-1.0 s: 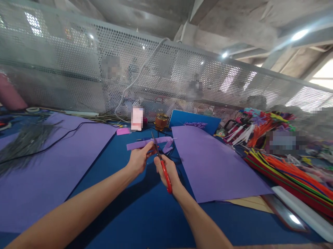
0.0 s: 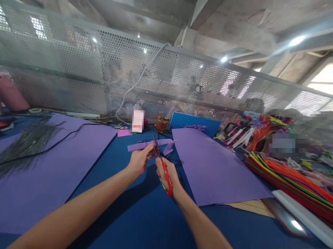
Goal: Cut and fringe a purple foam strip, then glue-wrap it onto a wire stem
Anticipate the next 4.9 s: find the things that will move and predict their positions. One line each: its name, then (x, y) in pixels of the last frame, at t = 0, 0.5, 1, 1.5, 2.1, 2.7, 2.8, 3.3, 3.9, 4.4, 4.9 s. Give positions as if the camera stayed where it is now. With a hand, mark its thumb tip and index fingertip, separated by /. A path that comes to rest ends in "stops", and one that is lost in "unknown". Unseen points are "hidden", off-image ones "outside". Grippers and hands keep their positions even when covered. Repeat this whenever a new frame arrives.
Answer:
right hand: (155, 158)/(156, 167) (156, 157)/(155, 167) (156, 157)/(154, 167) (152, 163)/(152, 160) (155, 159)/(155, 167) (157, 158)/(155, 167) (157, 158)/(155, 167) (157, 157)/(155, 166) (154, 160)/(153, 161) stops

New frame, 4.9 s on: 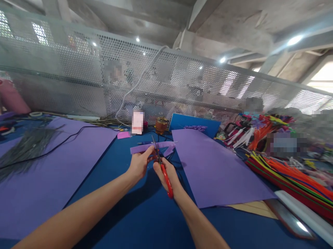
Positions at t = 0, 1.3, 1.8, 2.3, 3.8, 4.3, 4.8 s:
right hand: (152, 163)/(153, 164) (156, 159)/(156, 169) (157, 158)/(155, 168) (151, 166)/(152, 164) (155, 159)/(155, 169) (156, 159)/(155, 168) (151, 165)/(152, 161)

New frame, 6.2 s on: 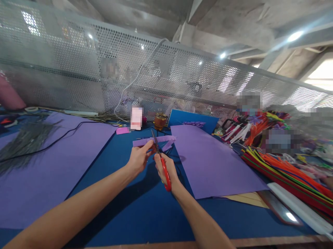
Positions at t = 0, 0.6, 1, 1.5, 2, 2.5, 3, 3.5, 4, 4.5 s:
right hand: (154, 154)/(154, 162) (154, 155)/(151, 156) (151, 158)/(151, 155) (155, 154)/(153, 161) (155, 153)/(152, 160) (153, 154)/(152, 158) (148, 160)/(150, 157) (154, 154)/(154, 163) (154, 154)/(154, 163) (152, 156)/(152, 160)

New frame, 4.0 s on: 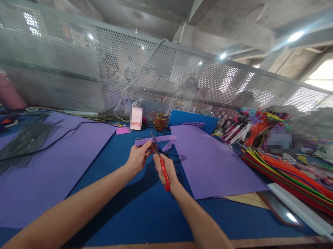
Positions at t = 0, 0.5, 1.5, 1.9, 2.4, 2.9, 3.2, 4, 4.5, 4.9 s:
right hand: (154, 154)/(154, 163) (152, 157)/(152, 161) (154, 154)/(154, 163) (153, 154)/(152, 162) (149, 160)/(150, 157) (154, 154)/(153, 161) (153, 154)/(154, 162) (153, 154)/(155, 163) (151, 157)/(150, 158) (148, 161)/(151, 157)

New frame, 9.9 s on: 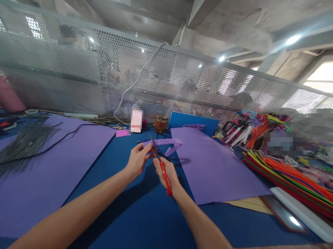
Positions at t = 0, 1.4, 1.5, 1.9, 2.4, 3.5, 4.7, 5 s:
purple foam strip: (166, 141) (166, 138) (167, 139) (169, 140) (170, 141) stops
right hand: (153, 158)/(156, 167) (151, 164)/(152, 160) (150, 164)/(152, 161) (153, 158)/(155, 164) (154, 157)/(156, 166) (155, 159)/(152, 160) stops

